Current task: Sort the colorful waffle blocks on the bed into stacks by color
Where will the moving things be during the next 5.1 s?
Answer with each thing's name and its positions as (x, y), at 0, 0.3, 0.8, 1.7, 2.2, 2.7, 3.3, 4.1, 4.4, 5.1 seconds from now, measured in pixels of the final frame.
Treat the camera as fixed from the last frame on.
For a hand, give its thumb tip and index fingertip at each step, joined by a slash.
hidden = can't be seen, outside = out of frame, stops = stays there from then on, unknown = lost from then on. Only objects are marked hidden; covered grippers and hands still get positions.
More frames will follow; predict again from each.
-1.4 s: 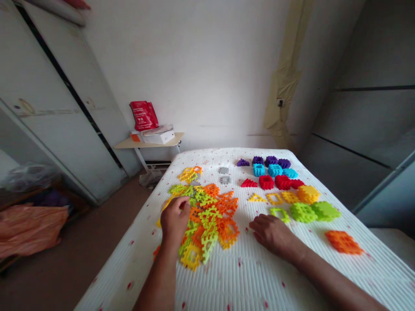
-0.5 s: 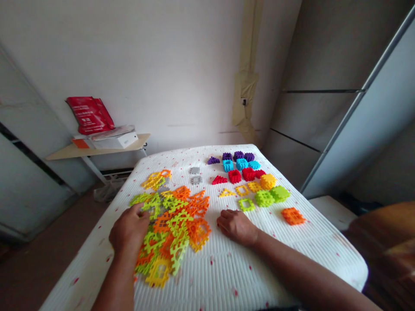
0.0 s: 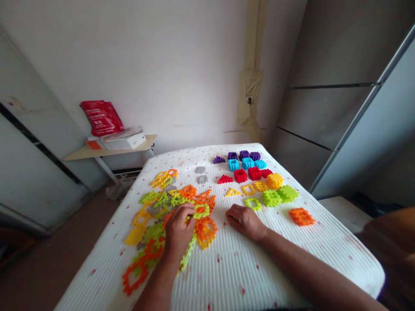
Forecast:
green square frame block: (202, 211) (209, 216) (215, 220) (219, 219) (219, 223) (220, 222) (252, 201) stops
left hand: (190, 215)/(194, 215) (197, 219)/(203, 221) (208, 223)/(213, 224) (212, 226)/(215, 220) (212, 232)/(214, 217) (212, 232)/(213, 215) (210, 226)/(210, 212) (208, 226)/(211, 214) (177, 205)/(179, 204) (177, 207)/(177, 211)
right hand: (229, 216)/(228, 221) (226, 218)/(225, 215) (222, 221)/(221, 219) (223, 225)/(221, 214) (226, 232)/(220, 216) (224, 235)/(218, 217) (257, 206)/(247, 194) (259, 208)/(248, 198) (234, 217)/(230, 216) (228, 225)/(229, 228)

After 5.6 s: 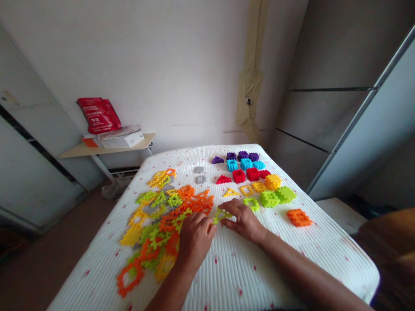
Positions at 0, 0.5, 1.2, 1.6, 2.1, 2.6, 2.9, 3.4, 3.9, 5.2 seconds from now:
green triangle block: hidden hidden hidden hidden (173, 199) (170, 198) (180, 204) (210, 219) (214, 223) (225, 208)
left hand: (211, 222)/(212, 225) (213, 225)/(214, 226) (193, 215)/(196, 215) (162, 202)/(162, 207) (171, 200)/(170, 205) (163, 197)/(163, 198) (174, 200)/(175, 196) (206, 213)/(205, 204) (210, 217)/(210, 207) (157, 206)/(157, 203)
right hand: (223, 220)/(219, 210) (223, 222)/(219, 214) (230, 212)/(232, 216) (227, 212)/(226, 215) (224, 216)/(225, 220) (224, 216)/(225, 220) (226, 214)/(223, 216) (222, 222)/(217, 214) (221, 225)/(217, 221) (234, 208)/(235, 215)

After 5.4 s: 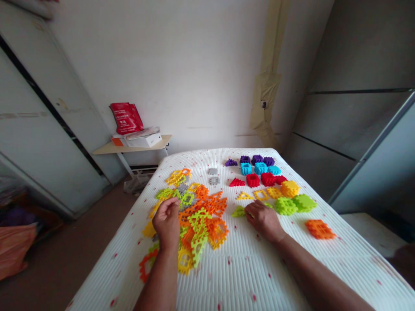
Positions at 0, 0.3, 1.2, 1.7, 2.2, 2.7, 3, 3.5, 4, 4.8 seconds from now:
orange square frame block: (217, 230) (217, 230) (217, 230) (217, 230) (217, 230) (219, 228) (219, 227) (217, 220) (211, 207) (214, 209)
left hand: (177, 202)/(176, 199) (178, 202)/(177, 199) (178, 202)/(177, 199) (181, 202)/(181, 200) (201, 212)/(204, 210) (220, 237)/(224, 219) (220, 234)/(224, 216) (218, 224)/(223, 207) (211, 212)/(208, 198) (212, 210)/(214, 207)
right hand: (249, 212)/(250, 218) (248, 212)/(250, 218) (249, 214)/(249, 218) (248, 214)/(249, 218) (246, 212)/(246, 217) (245, 214)/(245, 218) (244, 214)/(245, 219) (244, 213)/(247, 220) (244, 214)/(245, 219) (242, 218)/(238, 214)

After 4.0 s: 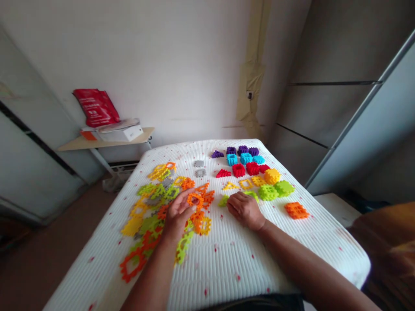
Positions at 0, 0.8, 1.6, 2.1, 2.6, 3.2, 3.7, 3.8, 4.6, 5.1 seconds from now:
orange square frame block: (195, 200) (199, 201) (216, 212) (276, 202) (276, 214) stops
orange square waffle block: hidden hidden hidden hidden hidden (162, 210) (194, 222) (197, 222) (310, 205) (297, 207)
left hand: (195, 205)/(193, 191) (196, 202)/(199, 199) (212, 217)/(203, 190) (165, 206)/(166, 202) (166, 214)/(162, 209) (159, 212)/(156, 201) (191, 219)/(183, 199) (197, 221)/(188, 201) (177, 211)/(175, 206) (176, 210)/(174, 206)
right hand: (229, 203)/(230, 208) (226, 208)/(223, 204) (217, 218)/(209, 205) (284, 210)/(267, 197) (284, 218)/(269, 215) (230, 220)/(225, 224) (211, 226)/(200, 211) (210, 229)/(198, 214) (321, 213)/(299, 198) (308, 215)/(290, 201)

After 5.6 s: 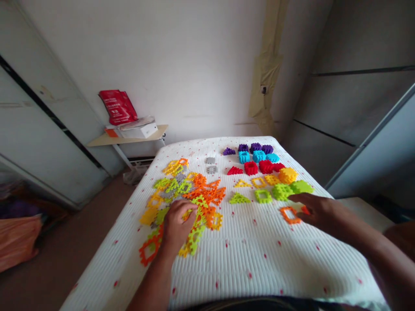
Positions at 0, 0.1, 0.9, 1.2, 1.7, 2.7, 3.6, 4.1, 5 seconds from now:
orange triangle block: hidden hidden (209, 218) (211, 216) (219, 218) (216, 216) (232, 233) (262, 216) (265, 215)
left hand: (194, 211)/(198, 210) (204, 218)/(206, 218) (206, 220)/(210, 222) (204, 215)/(208, 212) (210, 220)/(210, 212) (212, 213)/(212, 215) (223, 223)/(224, 224) (198, 211)/(199, 209) (198, 205)/(199, 198)
right hand: (299, 212)/(287, 201) (279, 215)/(269, 209) (236, 227)/(239, 231) (236, 225)/(238, 231) (237, 221)/(232, 215) (230, 228)/(226, 226) (244, 231)/(239, 230) (271, 214)/(273, 224) (240, 235)/(245, 242)

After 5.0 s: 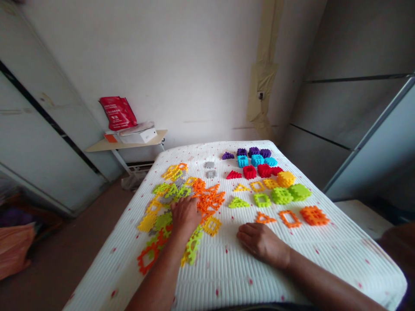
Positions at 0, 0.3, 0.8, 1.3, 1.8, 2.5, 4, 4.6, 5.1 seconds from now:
orange triangle block: hidden hidden (201, 203) (211, 200) (214, 204) (225, 211) (262, 220) hidden hidden
left hand: (198, 210)/(199, 203) (196, 209)/(199, 206) (200, 202)/(199, 202) (207, 204)/(204, 192) (212, 209)/(209, 199) (215, 214)/(213, 213) (209, 211)/(209, 210) (204, 205)/(207, 204) (200, 199)/(205, 197)
right hand: (240, 240)/(245, 247) (240, 238)/(245, 246) (241, 234)/(243, 243) (231, 219)/(225, 212) (223, 220)/(220, 203) (231, 219)/(226, 202) (268, 222)/(260, 220) (255, 223)/(249, 224) (251, 226)/(248, 228)

